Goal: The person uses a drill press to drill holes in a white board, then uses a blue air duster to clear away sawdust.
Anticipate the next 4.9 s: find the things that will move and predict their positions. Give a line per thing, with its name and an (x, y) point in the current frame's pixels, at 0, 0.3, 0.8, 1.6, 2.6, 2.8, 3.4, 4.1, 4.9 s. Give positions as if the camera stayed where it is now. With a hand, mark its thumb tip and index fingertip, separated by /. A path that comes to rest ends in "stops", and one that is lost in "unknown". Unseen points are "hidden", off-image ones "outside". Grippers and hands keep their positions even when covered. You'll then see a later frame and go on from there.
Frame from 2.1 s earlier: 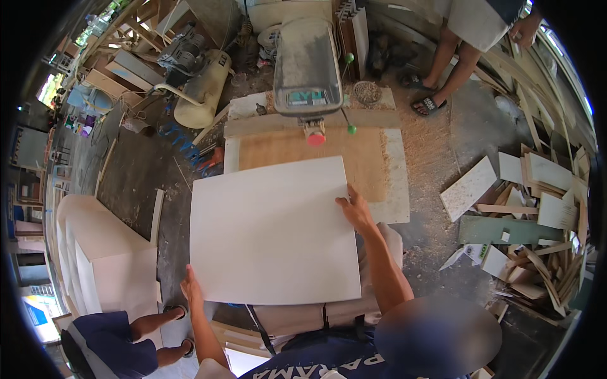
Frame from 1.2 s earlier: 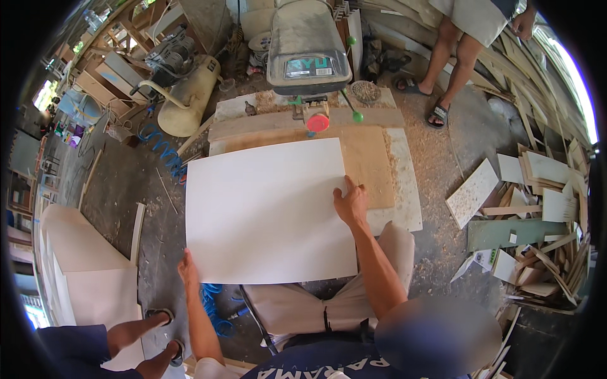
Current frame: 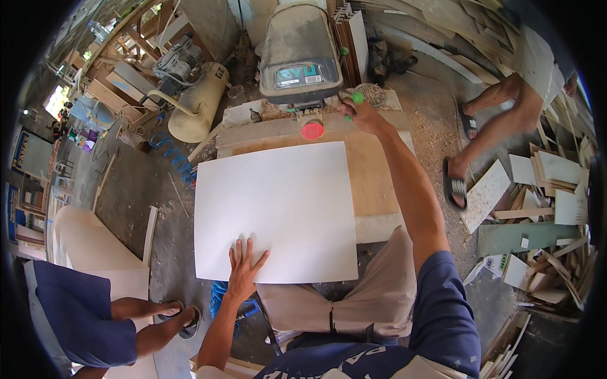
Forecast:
white board: (274, 213) (275, 205) (275, 198) stops
drill press feed handle with green knobs: (345, 96) (342, 94) (343, 95) (336, 95) (335, 94) (334, 94) (331, 95) (344, 87) (343, 87)
left hand: (251, 280)/(270, 252) (252, 271)/(270, 241) (249, 267)/(267, 235) (247, 265)/(264, 234) (247, 265)/(262, 234) (247, 264)/(263, 233) (251, 268)/(262, 234) (317, 195)/(295, 176) (318, 195)/(295, 175)
right hand: (341, 108)/(339, 108) (342, 109)/(341, 117) (341, 110)/(344, 119) (337, 110)/(338, 118) (335, 109)/(334, 114) (334, 108)/(333, 112) (332, 110)/(331, 114) (361, 49)/(342, 53) (351, 50)/(341, 57)

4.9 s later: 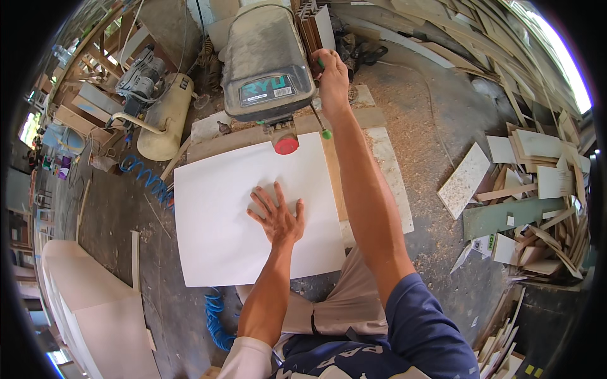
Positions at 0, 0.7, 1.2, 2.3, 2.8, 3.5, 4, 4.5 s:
right hand: (323, 50)/(313, 58) (323, 53)/(311, 58) (323, 55)/(310, 58) (323, 59)/(309, 62) (324, 60)/(309, 64) (325, 61)/(309, 64) stops

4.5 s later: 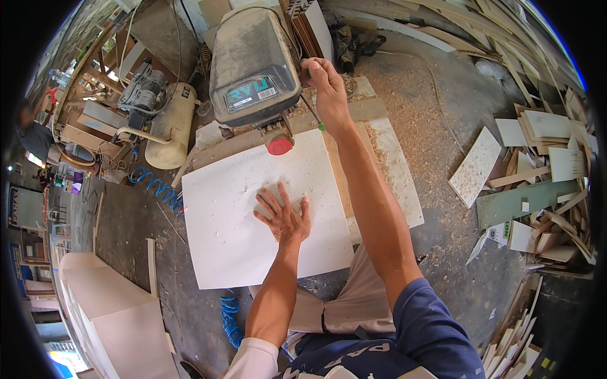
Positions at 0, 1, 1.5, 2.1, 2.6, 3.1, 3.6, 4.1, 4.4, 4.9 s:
right hand: (313, 61)/(300, 65) (310, 66)/(299, 70) (311, 68)/(299, 72) (310, 72)/(298, 77) (310, 73)/(298, 77) (310, 75)/(298, 77) (311, 76)/(300, 79) (312, 78)/(301, 80) (312, 80)/(300, 83) (312, 83)/(301, 85)

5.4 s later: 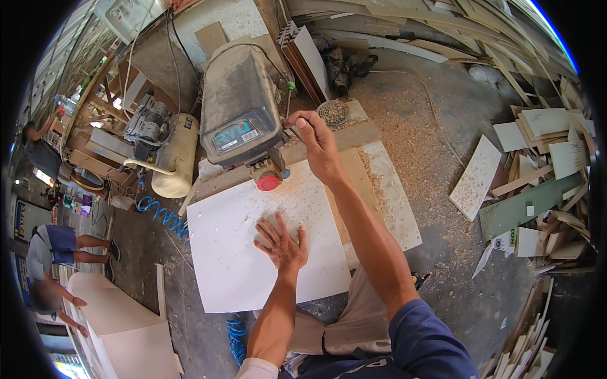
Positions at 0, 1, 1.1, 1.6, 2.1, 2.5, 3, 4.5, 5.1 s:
right hand: (299, 120)/(290, 121) (301, 126)/(292, 129) (301, 127)/(293, 129) (302, 131)/(294, 131) (303, 134)/(295, 133) (304, 136)/(295, 135) (304, 139)/(296, 136) (306, 146)/(299, 143) (307, 148)/(299, 144)

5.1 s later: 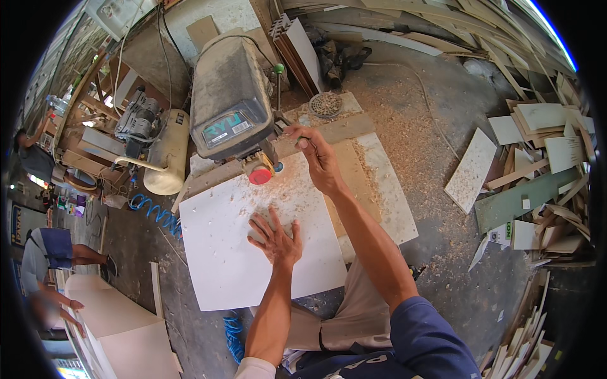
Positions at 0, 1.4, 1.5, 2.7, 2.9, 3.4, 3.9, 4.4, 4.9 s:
right hand: (301, 140)/(292, 136) (297, 130)/(289, 126) (294, 126)/(287, 122) (301, 140)/(297, 135) (301, 143)/(297, 137) stops

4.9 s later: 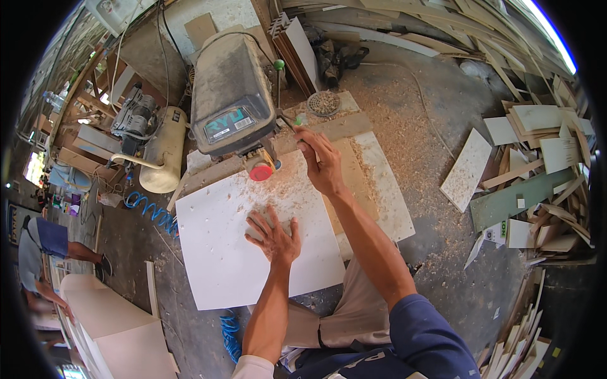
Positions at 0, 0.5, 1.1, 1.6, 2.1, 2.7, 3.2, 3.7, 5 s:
white board: (258, 231) (257, 231) (257, 232) (256, 231) (249, 231) (267, 229) (301, 233) (323, 230) (331, 207)
drill press feed handle with green knobs: (284, 114) (283, 113) (281, 110) (291, 110) (287, 115) (290, 118) (310, 109) (314, 111) (321, 111)
right hand: (303, 144)/(297, 136) (303, 145)/(298, 136) (294, 119)/(289, 114) (282, 82)/(279, 80) (290, 134)/(292, 127) (290, 139)/(293, 136) (305, 129)/(307, 123) stops

